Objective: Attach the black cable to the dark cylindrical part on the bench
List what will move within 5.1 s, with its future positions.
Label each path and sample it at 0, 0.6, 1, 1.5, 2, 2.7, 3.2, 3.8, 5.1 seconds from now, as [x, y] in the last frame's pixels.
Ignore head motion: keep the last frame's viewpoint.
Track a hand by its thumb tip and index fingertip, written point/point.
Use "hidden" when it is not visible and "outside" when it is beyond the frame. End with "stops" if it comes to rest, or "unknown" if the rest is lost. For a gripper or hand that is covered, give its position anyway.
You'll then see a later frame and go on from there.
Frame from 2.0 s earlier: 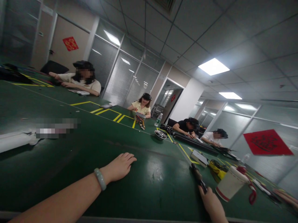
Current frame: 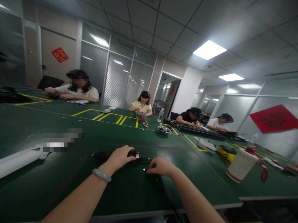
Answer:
black cable: [164, 186] [160, 186] [156, 188] [158, 186] [158, 186] [160, 188] [160, 191] [153, 193] [157, 192]
left hand: [135, 158]/[134, 149] [134, 162]/[137, 154] [133, 162]/[137, 152] [143, 162]/[143, 156] [142, 164]/[142, 157] [139, 166]/[139, 159] [139, 165]/[138, 160] [140, 164]/[142, 159] [139, 166]/[142, 163]
right hand: [148, 174]/[151, 172] [150, 154]/[151, 156] [149, 164]/[149, 163] [148, 161]/[148, 159] [148, 160]/[149, 159] [148, 166]/[147, 165] [149, 162]/[148, 165] [145, 162]/[146, 162] [146, 167]/[147, 166]

